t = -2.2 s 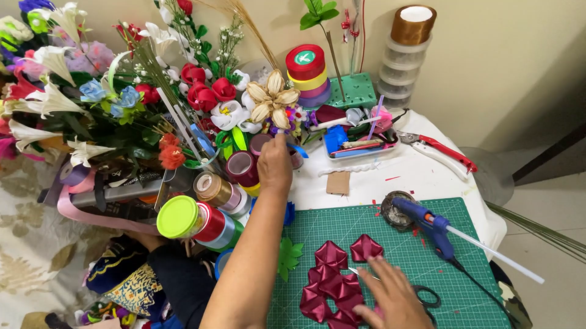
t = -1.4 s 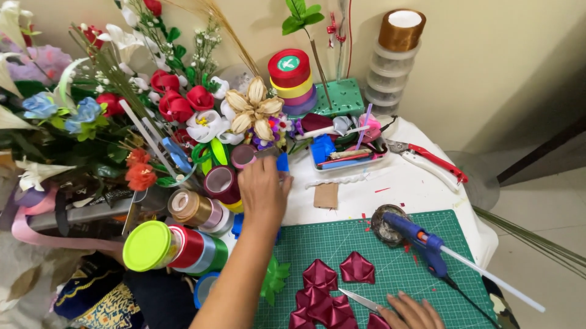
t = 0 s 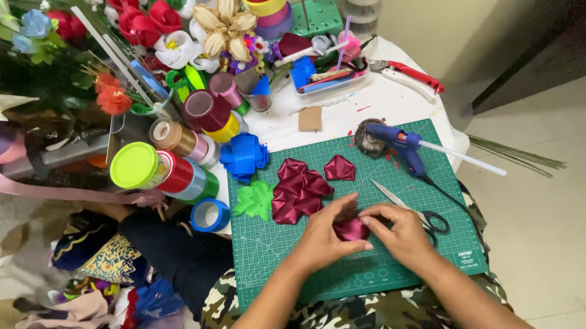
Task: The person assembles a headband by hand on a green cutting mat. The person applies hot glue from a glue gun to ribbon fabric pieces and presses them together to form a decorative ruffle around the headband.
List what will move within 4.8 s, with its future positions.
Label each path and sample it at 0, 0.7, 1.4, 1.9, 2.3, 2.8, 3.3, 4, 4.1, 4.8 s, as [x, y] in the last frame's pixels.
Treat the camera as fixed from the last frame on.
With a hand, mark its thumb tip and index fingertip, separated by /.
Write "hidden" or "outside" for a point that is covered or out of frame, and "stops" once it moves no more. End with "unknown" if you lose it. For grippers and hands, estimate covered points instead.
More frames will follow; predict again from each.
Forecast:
black-handled scissors: [417, 214] [403, 197] [318, 122] [315, 113] stops
blue hot glue gun: [399, 142] [399, 142] [399, 142] [399, 142] [395, 125] [418, 196] [425, 183] [420, 182] [440, 174] [412, 182]
maroon satin ribbon petal: [352, 228] [355, 218] [320, 212] [318, 211] [316, 210] [316, 200] [339, 209] stops
left hand: [371, 248]/[358, 193] [348, 230]/[346, 220] [322, 216]/[320, 206] [324, 214]/[321, 203] [324, 213]/[321, 203] [324, 203]/[321, 195] [346, 212]/[346, 203] [355, 218]/[346, 206] stops
right hand: [364, 220]/[359, 216] [391, 218]/[398, 193] [337, 134]/[327, 130] [346, 172]/[345, 156] [390, 144]/[402, 134] [412, 211]/[407, 201] [411, 195]/[399, 189] [384, 202]/[387, 195] [400, 193]/[412, 174] [380, 207]/[387, 198]

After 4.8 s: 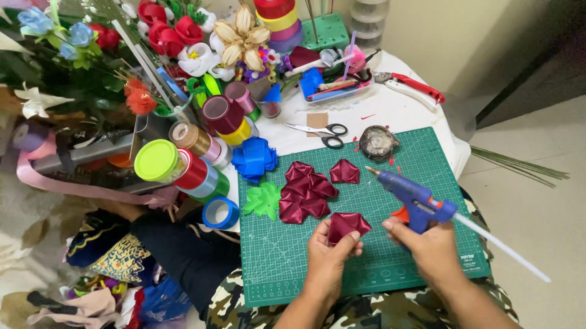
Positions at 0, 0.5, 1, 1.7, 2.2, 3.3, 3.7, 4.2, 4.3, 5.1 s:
black-handled scissors: [321, 132] [321, 132] [321, 132] [324, 129] [371, 236] [352, 227] [302, 135] [298, 137] stops
blue hot glue gun: [418, 200] [408, 143] [402, 151] [402, 151] [402, 151] [402, 151] [402, 151] [402, 151] [402, 151] [398, 252]
maroon satin ribbon petal: [348, 227] [308, 222] [295, 215] [290, 218] [297, 208] [296, 211] [297, 220] [301, 222] [301, 224] [310, 228]
left hand: [358, 234]/[350, 223] [323, 220]/[316, 212] [305, 213]/[298, 205] [303, 214]/[294, 207] [304, 213]/[300, 205] [307, 212]/[298, 200] [308, 225]/[300, 216] [313, 225]/[308, 214] [314, 226]/[310, 218] [321, 228]/[318, 221]
right hand: [386, 224]/[393, 215] [401, 151]/[406, 151] [410, 188]/[428, 184] [342, 136]/[341, 132] [363, 263]/[363, 262] [342, 246]/[358, 252] [308, 149]/[320, 142] [400, 202]/[412, 204] [411, 180]/[438, 162] [397, 270]/[393, 250]

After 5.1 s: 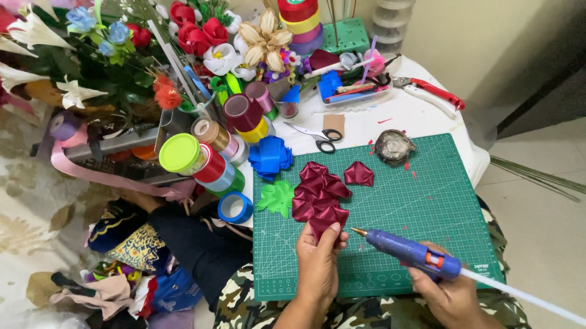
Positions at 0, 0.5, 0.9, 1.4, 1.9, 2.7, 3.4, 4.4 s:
blue hot glue gun: [415, 253] [413, 252] [414, 251] [414, 251] [413, 249] [427, 146] stops
maroon satin ribbon petal: [327, 224] [334, 224] [334, 224] [338, 227] [334, 225] [324, 226] [328, 228] [337, 234]
maroon satin ribbon petal: [359, 175] [359, 175] [359, 175] [359, 175] [359, 175] [359, 175] [368, 184] [371, 226]
left hand: [338, 225]/[335, 218] [345, 228]/[342, 220] [349, 231]/[342, 226] [351, 233]/[346, 226] [347, 232]/[343, 226] [338, 230]/[333, 222] [340, 233]/[335, 226] [352, 240]/[352, 233]
right hand: [412, 272]/[409, 251] [408, 267]/[409, 256] [409, 266]/[410, 256] [411, 268]/[416, 250] [411, 266]/[415, 248] [436, 170]/[456, 159] [367, 185]/[369, 180] [369, 226]/[371, 221]

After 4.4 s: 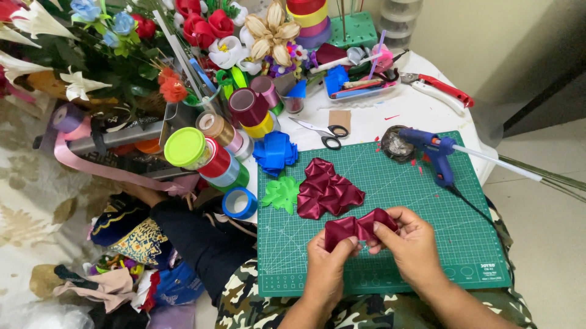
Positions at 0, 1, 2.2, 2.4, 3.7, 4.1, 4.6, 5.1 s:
blue hot glue gun: [432, 146] [432, 146] [432, 146] [432, 146] [409, 251] [406, 250] [410, 247] [411, 247]
maroon satin ribbon petal: [341, 232] [343, 237] [342, 229] [343, 230] [298, 223] stops
maroon satin ribbon petal: [375, 225] [379, 232] [377, 229] [378, 230] [332, 210] stops
left hand: [356, 238]/[356, 231] [365, 239]/[361, 231] [368, 240]/[359, 226] [372, 246]/[362, 228] [332, 218]/[322, 207] [341, 225]/[326, 209] stops
right hand: [373, 225]/[375, 219] [366, 238]/[360, 220] [365, 230]/[362, 221] [364, 232]/[368, 222] [402, 264]/[400, 249] [400, 264]/[401, 249] [404, 258]/[407, 247] [405, 260]/[407, 251]

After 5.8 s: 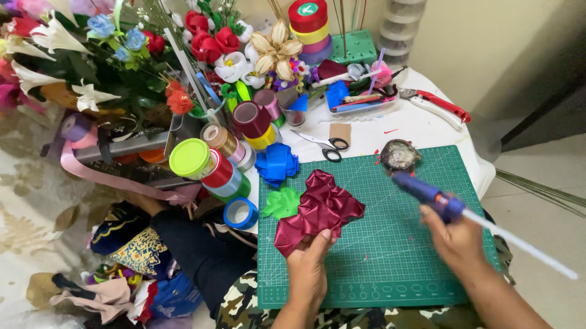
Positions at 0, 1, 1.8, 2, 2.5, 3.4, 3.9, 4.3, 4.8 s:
blue hot glue gun: [432, 197] [423, 164] stops
maroon satin ribbon petal: [290, 236] [289, 239] [285, 243] [285, 241] [300, 249] stops
maroon satin ribbon petal: [321, 223] [320, 225] [312, 224] [312, 223] [328, 231] [334, 233] stops
maroon satin ribbon petal: [351, 207] [349, 216] [357, 217] [373, 221] [372, 230] [373, 245] stops
left hand: [328, 232]/[321, 223] [324, 231]/[318, 224] [317, 231]/[311, 224] [317, 230]/[309, 223] [334, 238]/[322, 225] [339, 241]/[321, 225] [344, 244]/[330, 228] [352, 246]/[339, 238] [358, 246]/[351, 245]
right hand: [425, 211]/[432, 199] [358, 204]/[328, 193] [354, 229]/[349, 200] [365, 219]/[366, 203] [367, 236]/[374, 218] [364, 237]/[373, 238] [364, 234]/[372, 236] [362, 238]/[370, 238] [359, 241]/[360, 240]

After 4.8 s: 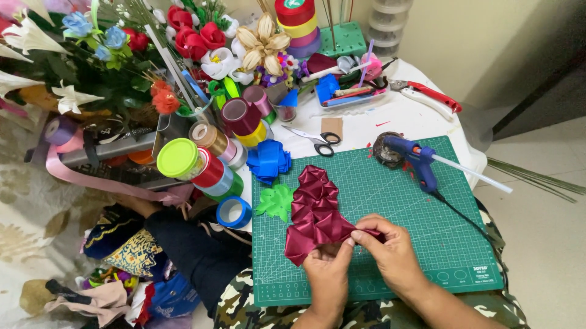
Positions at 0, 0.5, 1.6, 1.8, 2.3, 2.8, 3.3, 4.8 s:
blue hot glue gun: [416, 154] [416, 154] [416, 154] [416, 154] [416, 154] [413, 153] [390, 237] [417, 148]
maroon satin ribbon petal: [299, 244] [315, 244] [285, 246] [296, 247] [274, 251] [282, 252] [274, 253] [272, 250]
maroon satin ribbon petal: [331, 228] [349, 235] [309, 226] [309, 229] [287, 227] [292, 224] [283, 226] [278, 231]
maroon satin ribbon petal: [368, 237] [377, 251] [345, 228] [346, 228] [316, 217] [323, 218] [316, 213] [306, 215]
left hand: [353, 239]/[346, 238] [364, 246]/[363, 248] [328, 233]/[320, 235] [348, 240]/[337, 244] [316, 227]/[305, 227] [322, 230]/[305, 232] [317, 225]/[308, 218] [310, 227]/[299, 227]
right hand: [353, 234]/[354, 233] [365, 202]/[363, 203] [345, 247]/[337, 236] [347, 247]/[335, 237] [357, 271]/[365, 286] [402, 170]/[417, 173] [387, 253]/[383, 239] [410, 154]/[413, 168]

